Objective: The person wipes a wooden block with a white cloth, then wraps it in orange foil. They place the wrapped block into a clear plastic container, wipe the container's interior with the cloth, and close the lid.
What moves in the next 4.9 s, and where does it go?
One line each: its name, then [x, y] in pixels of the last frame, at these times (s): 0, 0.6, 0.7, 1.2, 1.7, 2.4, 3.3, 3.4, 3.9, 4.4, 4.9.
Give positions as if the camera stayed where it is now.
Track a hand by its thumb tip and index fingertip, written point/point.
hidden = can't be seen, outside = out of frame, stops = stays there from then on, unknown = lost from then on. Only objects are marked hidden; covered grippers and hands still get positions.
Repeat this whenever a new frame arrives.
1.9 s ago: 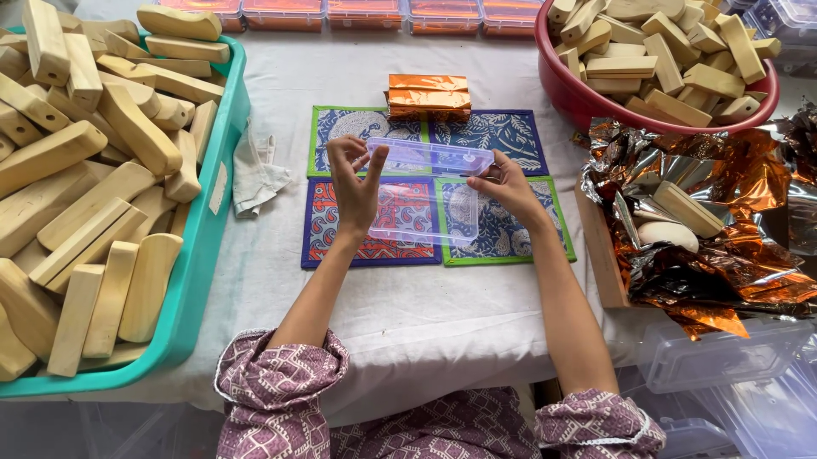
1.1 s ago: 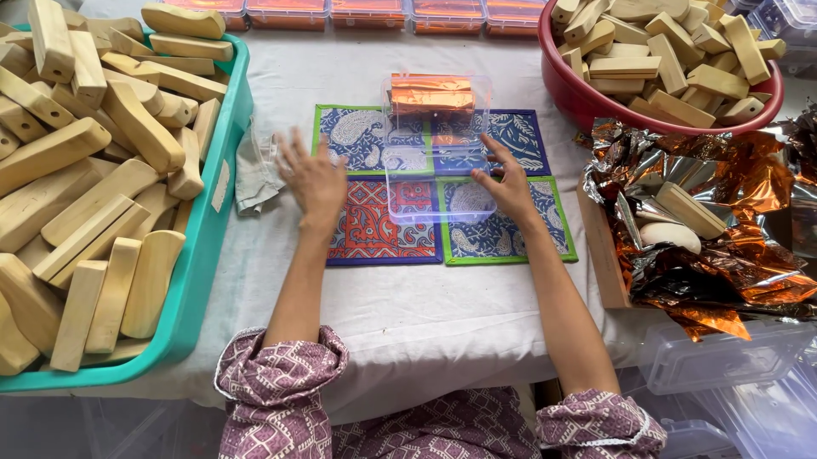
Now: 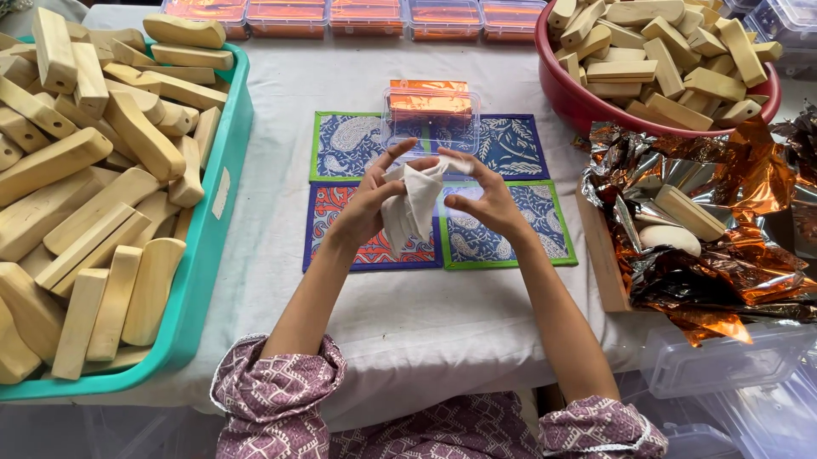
clear plastic container with hinged lid: [434, 150] [434, 150] [434, 150] [429, 170] stops
white cloth: [414, 200] [443, 173] [438, 171] [429, 174] [412, 181] [451, 207] [402, 178] [419, 178] [443, 192] [413, 203] [412, 193]
left hand: [407, 185]/[412, 140] [415, 178]/[381, 130] [407, 173]/[367, 128] [406, 173]/[387, 136] [408, 172]/[393, 148] [427, 226]/[389, 147] stops
right hand: [443, 205]/[443, 152] [469, 164]/[466, 157] [466, 167]/[464, 161] [445, 194]/[449, 182] [418, 189]/[416, 172] [460, 199]/[454, 201] [424, 186]/[407, 175] [438, 187]/[428, 178] [462, 189]/[461, 188] [434, 202]/[414, 199] [416, 193]/[392, 196]

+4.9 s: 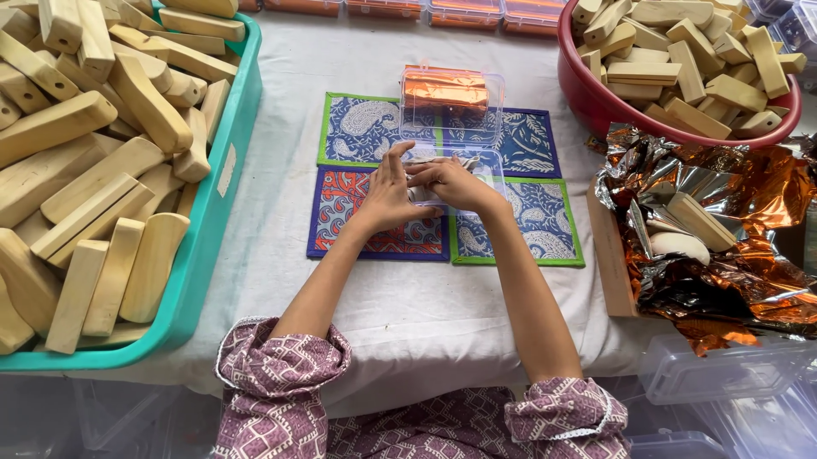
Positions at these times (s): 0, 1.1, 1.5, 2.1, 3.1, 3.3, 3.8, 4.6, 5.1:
white cloth: [428, 186] [456, 189] [421, 188] [423, 177] [436, 179] [421, 181] [418, 184] [446, 151] [401, 137]
left hand: [437, 215]/[409, 141] [442, 216]/[405, 141] [439, 213]/[406, 142] [440, 213]/[407, 142] [442, 214]/[407, 142] [441, 212]/[407, 142] [441, 211]/[408, 142] [444, 215]/[406, 138] [400, 150]/[394, 129]
right hand: [429, 186]/[405, 188] [455, 191]/[470, 190] [429, 196]/[415, 190] [434, 177]/[418, 166] [438, 176]/[456, 181] [415, 178]/[434, 166] [413, 176]/[408, 169] [453, 154]/[445, 145] [441, 141]/[438, 129]

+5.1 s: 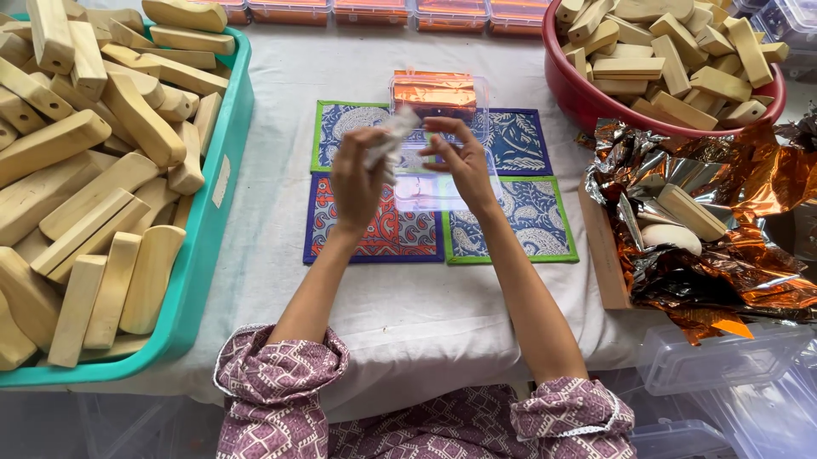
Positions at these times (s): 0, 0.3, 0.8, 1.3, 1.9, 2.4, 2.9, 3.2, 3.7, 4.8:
clear plastic container with hinged lid: [440, 166] [442, 165] [443, 166] [455, 157] [449, 160] [447, 163] [444, 173] stops
white cloth: [389, 139] [269, 134] [256, 183] [276, 173] stops
folded orange foil piece: [435, 97] [435, 97] [435, 97] [435, 97] [433, 102] [405, 102] [391, 103] [445, 124] [441, 123] [441, 160]
left hand: [391, 152]/[384, 132] [302, 136]/[313, 124] [317, 145]/[267, 112] [400, 146]/[389, 117] [416, 119]/[420, 102] [397, 130]/[383, 112] [385, 129]/[371, 111] [429, 152]/[422, 129] [428, 154]/[430, 137] [413, 146]/[411, 145]
right hand: [431, 142]/[428, 131] [478, 135]/[486, 116] [487, 153]/[480, 136] [500, 143]/[506, 114] [491, 147]/[498, 120] [492, 146]/[497, 120] [465, 142]/[475, 111] [456, 138]/[445, 124] [463, 135]/[457, 138] [459, 149]/[457, 150]

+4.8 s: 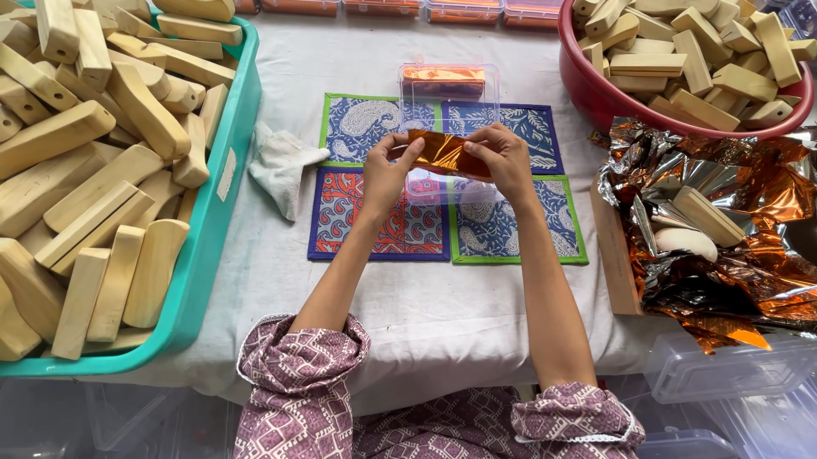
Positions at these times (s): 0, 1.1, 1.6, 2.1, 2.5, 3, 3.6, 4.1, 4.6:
clear plastic container with hinged lid: [451, 172] [446, 164] [449, 167] [441, 160] stops
folded orange foil piece: [449, 154] [456, 183] [454, 186] [446, 179] [449, 179] [449, 182] [446, 178] stops
left hand: [421, 141]/[418, 140] [447, 183]/[440, 176] [451, 209]/[442, 174] [439, 201]/[428, 171] [442, 195]/[435, 168] [441, 196]/[434, 167] [441, 193]/[436, 164] [443, 193]/[436, 165] [437, 181]/[433, 163]
right hand: [467, 144]/[465, 145] [465, 168]/[459, 168] [464, 164]/[458, 158] [478, 136]/[469, 126] [465, 159]/[461, 136] [473, 155]/[463, 137] [491, 179]/[476, 145] [498, 163]/[484, 165] [463, 169]/[459, 163]

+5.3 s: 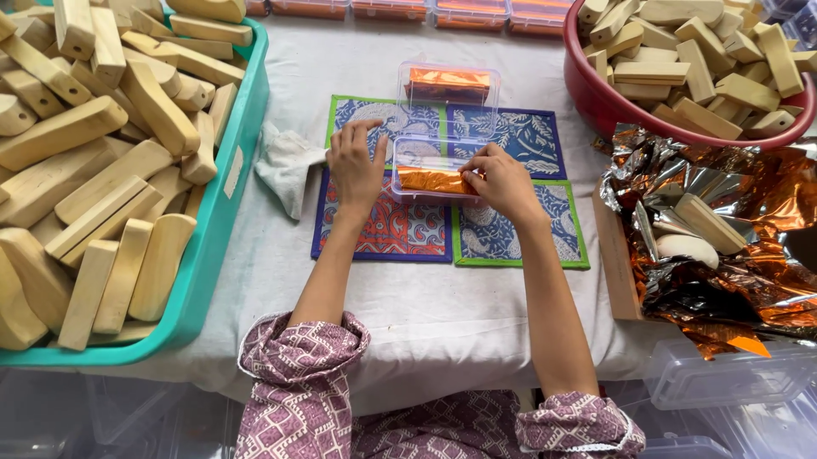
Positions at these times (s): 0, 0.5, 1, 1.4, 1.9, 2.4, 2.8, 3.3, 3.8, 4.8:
folded orange foil piece: [434, 181] [433, 185] [433, 186] [438, 186] [439, 177] [448, 194] [448, 194] [449, 182] [451, 185] [447, 191]
folded orange foil piece: [448, 84] [448, 84] [446, 92] [411, 47] [414, 64] [450, 114] [452, 117] [461, 119] [447, 148] [447, 157]
left hand: [386, 140]/[379, 124] [403, 97]/[401, 76] [427, 112]/[432, 75] [409, 83]/[394, 62] [413, 92]/[418, 88] [445, 140]/[449, 125] [444, 142]/[450, 130] [442, 186]/[436, 159] [422, 167]/[413, 161] [426, 173]/[428, 150]
right hand: [465, 175]/[463, 173] [465, 180]/[464, 178] [463, 184]/[461, 181] [464, 183]/[462, 179] [458, 152]/[466, 139] [478, 138]/[467, 138] [479, 133]/[472, 134] [496, 125]/[494, 130] [477, 140]/[475, 140] [472, 146]/[475, 144]

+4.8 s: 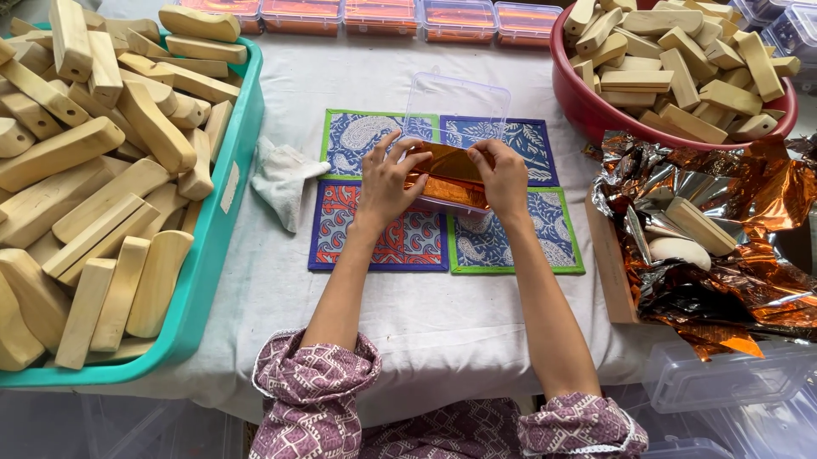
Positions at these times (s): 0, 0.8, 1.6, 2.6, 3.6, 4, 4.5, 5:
left hand: [426, 178]/[428, 156] [423, 172]/[425, 165] [421, 174]/[420, 164] [388, 152]/[386, 150] [406, 170]/[395, 139] [425, 191]/[415, 155] [426, 226]/[418, 152] [426, 227]/[418, 152]
right hand: [470, 151]/[473, 150] [468, 153]/[470, 150] [496, 151]/[495, 144] [510, 148]/[497, 146] [484, 154]/[482, 137] [470, 179]/[468, 156] [472, 227]/[463, 157] [470, 224]/[461, 158]

